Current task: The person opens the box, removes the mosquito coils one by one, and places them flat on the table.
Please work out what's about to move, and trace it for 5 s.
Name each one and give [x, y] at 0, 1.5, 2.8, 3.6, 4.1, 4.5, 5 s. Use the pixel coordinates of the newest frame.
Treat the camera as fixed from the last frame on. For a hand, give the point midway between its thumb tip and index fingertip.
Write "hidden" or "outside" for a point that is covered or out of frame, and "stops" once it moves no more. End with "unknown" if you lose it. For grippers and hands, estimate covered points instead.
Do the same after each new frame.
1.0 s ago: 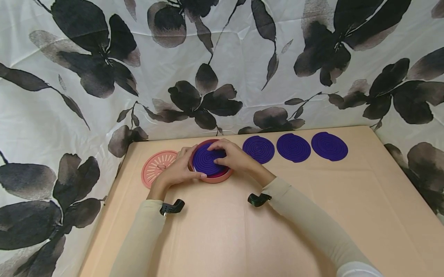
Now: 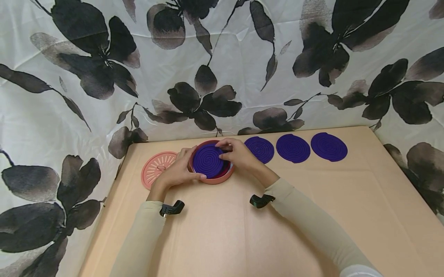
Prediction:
purple spiral mosquito coil: [209, 161] [208, 160] [213, 156] [228, 154] [236, 154] [244, 158] [252, 164]
right hand: [216, 152] [212, 158] [221, 152] [236, 148] [245, 149] [254, 152] [262, 157]

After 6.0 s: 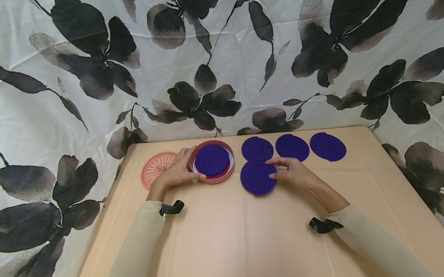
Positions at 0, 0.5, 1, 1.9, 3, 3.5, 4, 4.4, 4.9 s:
purple spiral mosquito coil: [259, 178] [259, 182] [260, 184] [257, 189] stops
right hand: [267, 171] [269, 174] [273, 175] [267, 166] [237, 154] [225, 154] [219, 159] [214, 159] [209, 160]

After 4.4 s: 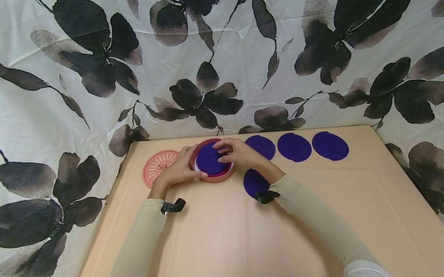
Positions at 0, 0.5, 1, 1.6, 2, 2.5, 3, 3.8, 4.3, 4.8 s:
purple spiral mosquito coil: [214, 158] [214, 157] [213, 157] [212, 157] [210, 159] [210, 158] [210, 156] [211, 156] [213, 154] [222, 151]
right hand: [215, 155] [211, 155] [208, 156] [206, 157] [209, 155] [214, 149] [213, 152] [214, 154] [217, 149] [230, 143]

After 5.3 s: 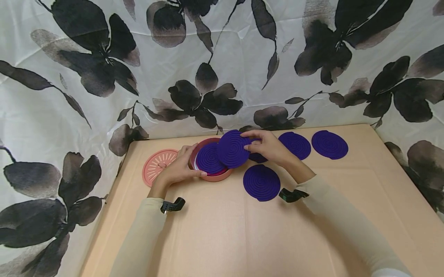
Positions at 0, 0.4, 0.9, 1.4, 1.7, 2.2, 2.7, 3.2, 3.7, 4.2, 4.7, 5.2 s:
purple spiral mosquito coil: [234, 148] [244, 150] [255, 150] [263, 154] [270, 157] [283, 164] [291, 174] [302, 174] stops
right hand: [241, 142] [252, 142] [264, 142] [276, 145] [283, 149] [294, 154] [305, 162] [311, 165] [313, 165] [315, 167] [309, 159] [284, 151]

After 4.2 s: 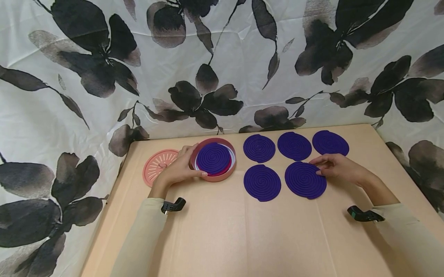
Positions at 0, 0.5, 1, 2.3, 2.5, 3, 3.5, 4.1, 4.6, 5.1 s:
right hand: [316, 169] [310, 161] [285, 153] [233, 145] [228, 146] [218, 148] [211, 151] [204, 154] [205, 154] [208, 152]

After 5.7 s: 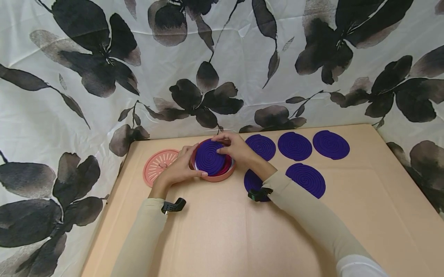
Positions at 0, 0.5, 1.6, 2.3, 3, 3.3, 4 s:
purple spiral mosquito coil: [210, 157] [210, 158] [214, 157] [223, 148] [243, 145] [254, 144] [279, 146]
right hand: [213, 146] [214, 153] [219, 150] [229, 138] [251, 135] [262, 134] [289, 136]

